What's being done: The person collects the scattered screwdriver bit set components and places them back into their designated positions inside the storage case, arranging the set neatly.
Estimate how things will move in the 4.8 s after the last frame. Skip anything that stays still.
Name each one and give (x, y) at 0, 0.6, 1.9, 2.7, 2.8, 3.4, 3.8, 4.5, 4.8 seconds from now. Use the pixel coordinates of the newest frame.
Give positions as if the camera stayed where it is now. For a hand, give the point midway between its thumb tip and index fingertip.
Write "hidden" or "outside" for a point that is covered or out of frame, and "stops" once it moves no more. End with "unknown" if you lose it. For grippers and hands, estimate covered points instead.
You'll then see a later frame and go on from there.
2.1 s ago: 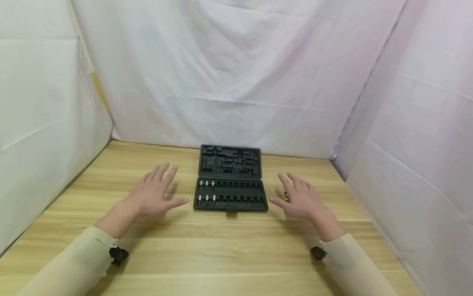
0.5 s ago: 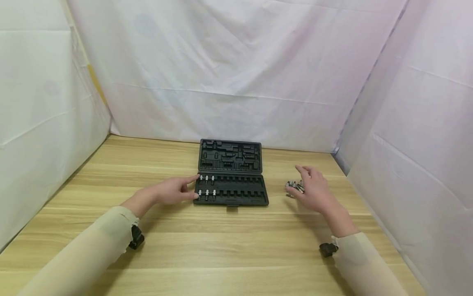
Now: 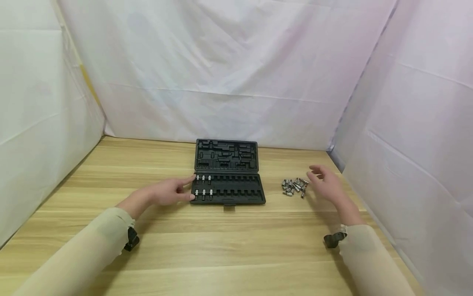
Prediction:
silver screwdriver bit socket: (304, 182) (304, 182) (304, 182) (304, 182) (304, 182) (306, 179) (310, 176) (289, 164) (277, 160)
right hand: (310, 170) (314, 174) (312, 178) (309, 182) (308, 182) (311, 182) (315, 179) (292, 162) (281, 157)

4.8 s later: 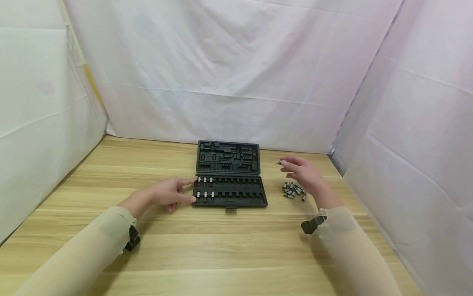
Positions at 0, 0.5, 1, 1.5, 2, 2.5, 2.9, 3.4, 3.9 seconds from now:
silver screwdriver bit socket: (279, 163) (266, 161) (250, 163) (233, 166) (222, 173) (218, 177) (217, 181) stops
right hand: (282, 160) (268, 158) (251, 162) (233, 166) (221, 173) (217, 178) (217, 180) (216, 177) (216, 173)

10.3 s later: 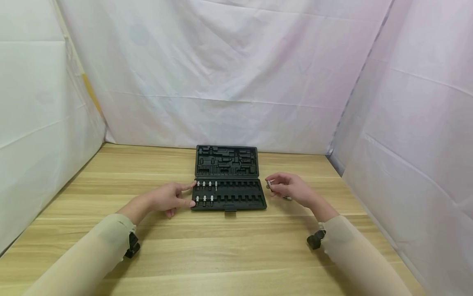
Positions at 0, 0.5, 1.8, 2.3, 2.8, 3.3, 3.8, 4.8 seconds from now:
silver screwdriver bit socket: (269, 185) (255, 184) (229, 178) (224, 180) (222, 182) stops
right hand: (269, 183) (255, 183) (228, 178) (223, 181) (222, 183) (222, 184) (222, 181) (221, 178)

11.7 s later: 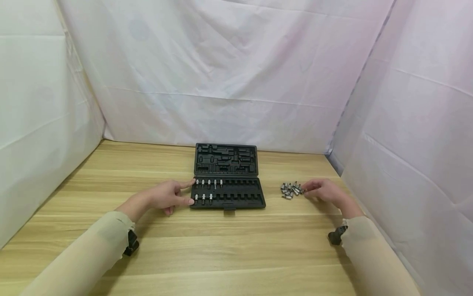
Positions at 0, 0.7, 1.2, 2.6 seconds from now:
silver screwdriver bit socket: (302, 192) (305, 195) (297, 185) (265, 171)
right hand: (304, 193) (308, 197) (300, 189) (265, 170)

